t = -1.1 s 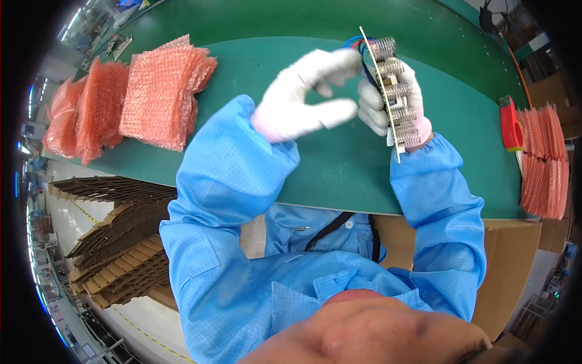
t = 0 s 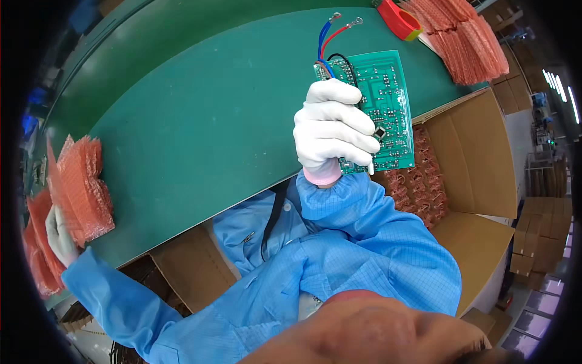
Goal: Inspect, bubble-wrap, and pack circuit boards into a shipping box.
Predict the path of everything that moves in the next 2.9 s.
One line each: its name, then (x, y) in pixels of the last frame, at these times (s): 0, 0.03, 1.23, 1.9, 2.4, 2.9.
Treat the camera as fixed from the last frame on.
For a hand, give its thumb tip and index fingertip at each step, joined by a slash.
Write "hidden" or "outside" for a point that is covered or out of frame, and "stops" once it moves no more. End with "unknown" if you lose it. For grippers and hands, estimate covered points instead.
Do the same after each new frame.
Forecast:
circuit board with springs and wires: (368, 111) (369, 111) (282, 129) (256, 152) (230, 140) (332, 78)
pink bubble-wrap bag: (65, 193) (62, 193) (140, 176) (153, 177) (167, 170) (177, 173)
left hand: (59, 209)/(59, 203) (59, 208)/(59, 201) (241, 165)/(259, 111) (189, 179)/(183, 178) (124, 160)/(120, 153) (154, 147)/(158, 145)
right hand: (360, 91)/(364, 96) (360, 92)/(365, 96) (303, 94)/(256, 90) (260, 125)/(252, 116) (234, 142)/(235, 96) (354, 76)/(348, 60)

